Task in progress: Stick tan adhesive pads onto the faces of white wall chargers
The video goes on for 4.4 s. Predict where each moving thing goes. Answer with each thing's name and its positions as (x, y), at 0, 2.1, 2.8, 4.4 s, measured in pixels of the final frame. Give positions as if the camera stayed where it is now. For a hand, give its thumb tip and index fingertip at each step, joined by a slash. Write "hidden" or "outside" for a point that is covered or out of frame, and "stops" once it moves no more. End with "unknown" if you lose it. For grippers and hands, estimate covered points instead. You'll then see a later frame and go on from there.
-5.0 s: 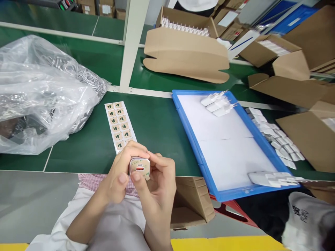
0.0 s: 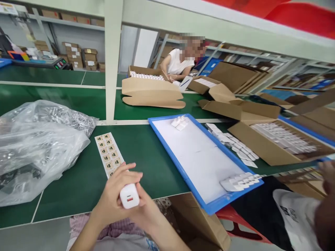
white wall charger: (129, 196) (69, 226) (123, 202) (123, 202)
silver trim ring: hidden (96, 181) (133, 199) (122, 203)
left hand: (141, 199)/(138, 179) (95, 209)/(90, 193) (132, 212)/(126, 186) (108, 220)/(118, 190)
right hand: (132, 187)/(112, 189) (97, 189)/(99, 186) (132, 208)/(129, 199) (115, 206)/(127, 200)

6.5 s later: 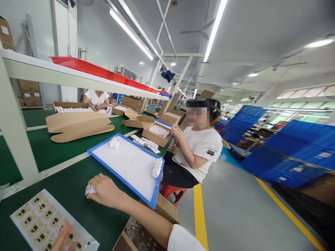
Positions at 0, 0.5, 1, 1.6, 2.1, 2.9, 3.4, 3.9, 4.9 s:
white wall charger: hidden hidden (121, 151) hidden hidden hidden outside outside outside
right hand: (85, 203)/(89, 188) (109, 144)/(110, 140) (115, 144)/(116, 145) unknown

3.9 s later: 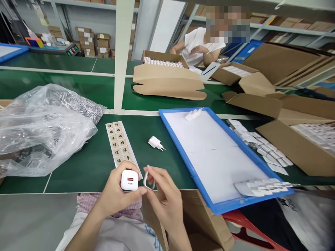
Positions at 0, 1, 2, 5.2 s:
white wall charger: (129, 181) (135, 188) (133, 187) (150, 148)
silver trim ring: (149, 181) (139, 188) (134, 188) hidden
left hand: (145, 188)/(137, 176) (135, 195)/(137, 169) (129, 175)/(131, 166) (47, 187)/(28, 188)
right hand: (143, 184)/(143, 166) (136, 195)/(133, 178) (131, 200)/(135, 166) (43, 132)/(49, 138)

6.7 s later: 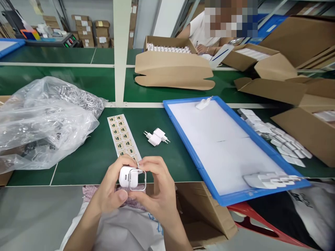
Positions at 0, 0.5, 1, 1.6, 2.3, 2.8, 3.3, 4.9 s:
white wall charger: (128, 177) (127, 183) (130, 187) (135, 193) (142, 188) (141, 176) (145, 166) (150, 145)
white wall charger: hidden hidden hidden hidden hidden hidden (206, 100) (97, 174)
silver trim ring: (138, 180) (128, 185) (129, 187) (134, 192) (143, 188) (142, 175) (152, 169) hidden
left hand: (128, 189)/(138, 171) (117, 176)/(129, 163) (127, 194)/(133, 166) (129, 193)/(138, 172) (140, 190)/(147, 168) (131, 167)/(146, 163) (149, 168)/(145, 152) (96, 175)/(88, 160)
right hand: (127, 192)/(137, 169) (125, 200)/(122, 167) (126, 202)/(125, 171) (131, 209)/(135, 180) (137, 194)/(140, 178) (139, 180)/(144, 164) (149, 169)/(145, 161) (87, 175)/(84, 163)

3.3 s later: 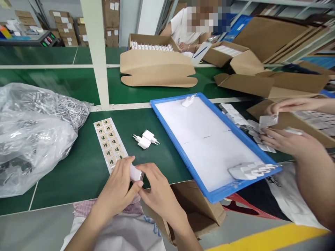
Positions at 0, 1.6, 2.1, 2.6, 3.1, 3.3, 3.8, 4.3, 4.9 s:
white wall charger: (135, 174) (139, 149) stops
white wall charger: (188, 102) (79, 196) outside (45, 222) (93, 188) (104, 180) (124, 194) (119, 201) (126, 202)
silver trim ring: hidden hidden hidden (68, 209) (115, 191) (125, 187) (124, 199) (116, 206) (120, 206)
left hand: (138, 176)/(133, 158) (69, 207)/(58, 189) outside (57, 223)/(53, 206) (111, 184)/(102, 177) (121, 180)/(114, 175) (117, 213)/(126, 176) (108, 207)/(118, 190) (110, 206)/(116, 192)
right hand: (139, 177)/(133, 169) (56, 210)/(59, 188) (20, 158)/(26, 154) (68, 224)/(71, 232) (120, 195)/(109, 183) (129, 195)/(119, 176) (115, 211)/(127, 188) (108, 214)/(115, 192) (133, 199)/(120, 190)

